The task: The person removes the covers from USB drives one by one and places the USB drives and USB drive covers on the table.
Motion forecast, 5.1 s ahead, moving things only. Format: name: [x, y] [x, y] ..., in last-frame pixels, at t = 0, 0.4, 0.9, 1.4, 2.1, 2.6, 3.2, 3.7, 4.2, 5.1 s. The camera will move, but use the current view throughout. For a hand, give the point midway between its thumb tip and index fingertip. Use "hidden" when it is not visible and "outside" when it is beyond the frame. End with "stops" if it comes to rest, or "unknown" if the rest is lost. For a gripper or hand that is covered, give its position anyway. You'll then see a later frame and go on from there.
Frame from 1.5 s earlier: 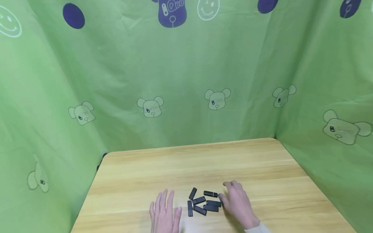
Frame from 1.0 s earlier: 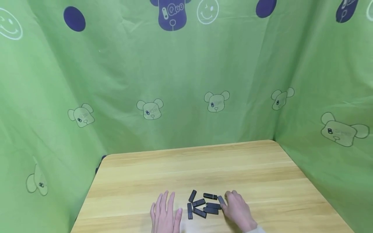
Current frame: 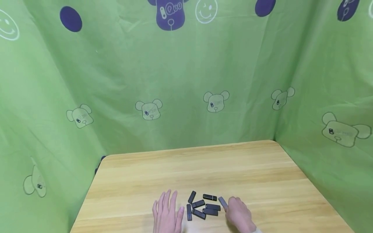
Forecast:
gray USB drive: [224, 203] [224, 203] [227, 204] [228, 188] [215, 170] [206, 171] [196, 177] [197, 181] [191, 182] [192, 192]
gray USB drive cover: [221, 199] [221, 199] [224, 199] [225, 183] [213, 165] [203, 165] [193, 171] [194, 175] [187, 177] [171, 169]
left hand: [189, 198] [189, 197] [187, 197] [193, 188] [203, 176] [204, 171] [202, 170] [204, 174] [198, 176] unknown
right hand: [236, 207] [236, 207] [238, 209] [238, 195] [225, 176] [216, 177] [206, 181] [203, 184] [199, 185] [202, 194]

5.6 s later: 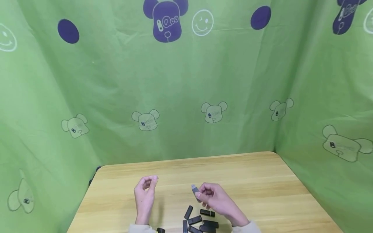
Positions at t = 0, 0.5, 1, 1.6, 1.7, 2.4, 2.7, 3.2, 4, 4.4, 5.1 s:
gray USB drive: [196, 191] [217, 167] [226, 164] [232, 176] stops
gray USB drive cover: [157, 177] [157, 181] [154, 183] [152, 187] [152, 188] [156, 187] [157, 188] [154, 184] [155, 183] [153, 184] [156, 189]
left hand: [165, 176] [164, 178] [162, 181] [161, 185] [161, 186] [164, 185] [164, 185] [162, 182] [163, 181] [162, 181] [164, 187]
right hand: [205, 194] [225, 170] [236, 165] [242, 177] [241, 179] [243, 181] [242, 180] [246, 169] [235, 168] [232, 174] [231, 182]

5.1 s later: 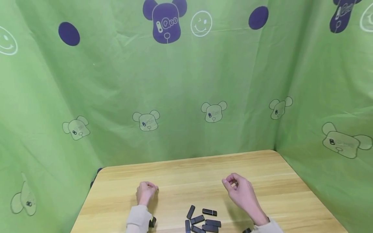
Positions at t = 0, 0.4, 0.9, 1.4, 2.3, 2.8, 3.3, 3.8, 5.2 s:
black USB drive with silver band: [207, 212] [207, 212] [207, 212] [207, 212] [207, 212] [207, 212] [207, 212] [207, 212] [206, 198]
black USB drive cover: [214, 213] [214, 213] [214, 213] [214, 213] [214, 213] [214, 213] [214, 213] [214, 213] [214, 199]
left hand: [166, 187] [166, 188] [165, 189] [166, 187] [162, 184] [166, 187] [173, 192] [173, 196] [175, 196]
right hand: [232, 181] [232, 182] [233, 184] [232, 183] [229, 183] [226, 186] [221, 198] [219, 203] [219, 200]

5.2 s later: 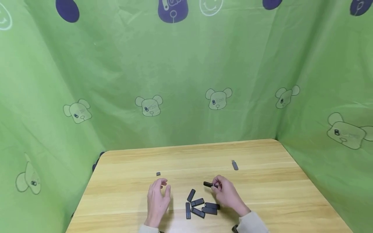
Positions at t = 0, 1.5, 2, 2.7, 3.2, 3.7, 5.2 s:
black USB drive with silver band: [208, 184] [200, 177] [200, 180] [200, 180] [200, 181] [199, 184] [203, 194]
black USB drive cover: [216, 186] [208, 177] [208, 177] [203, 173] [197, 174] [194, 175] [153, 161]
left hand: [178, 182] [205, 176] [207, 179] [208, 181] [211, 185] [204, 177] [165, 160]
right hand: [221, 186] [213, 177] [212, 177] [211, 171] [209, 173] [205, 176] [209, 194]

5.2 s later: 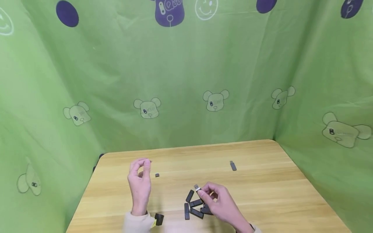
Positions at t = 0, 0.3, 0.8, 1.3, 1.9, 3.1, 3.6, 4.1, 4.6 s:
black USB drive with silver band: [200, 193] [201, 187] [207, 170] [222, 152] [223, 159] [227, 166] stops
black USB drive cover: [151, 161] [162, 165] [170, 170] [169, 173] [167, 175] [167, 175] [167, 175] [157, 165] [164, 166]
left hand: [163, 160] [173, 165] [180, 171] [180, 172] [179, 174] [178, 173] [177, 174] [168, 165] [174, 166]
right hand: [207, 193] [207, 186] [215, 168] [230, 154] [233, 163] [238, 172] [239, 172] [237, 168] [226, 166]

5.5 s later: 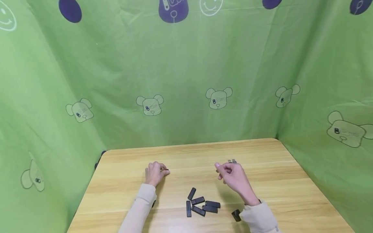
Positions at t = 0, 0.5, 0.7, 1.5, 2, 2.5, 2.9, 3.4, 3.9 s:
left hand: [177, 170] [182, 175] [182, 176] [181, 179] [181, 180] [177, 169] [174, 175] [178, 183] [179, 184]
right hand: [224, 168] [226, 168] [226, 169] [226, 171] [226, 171] [227, 171] [221, 186] [223, 200] [224, 204]

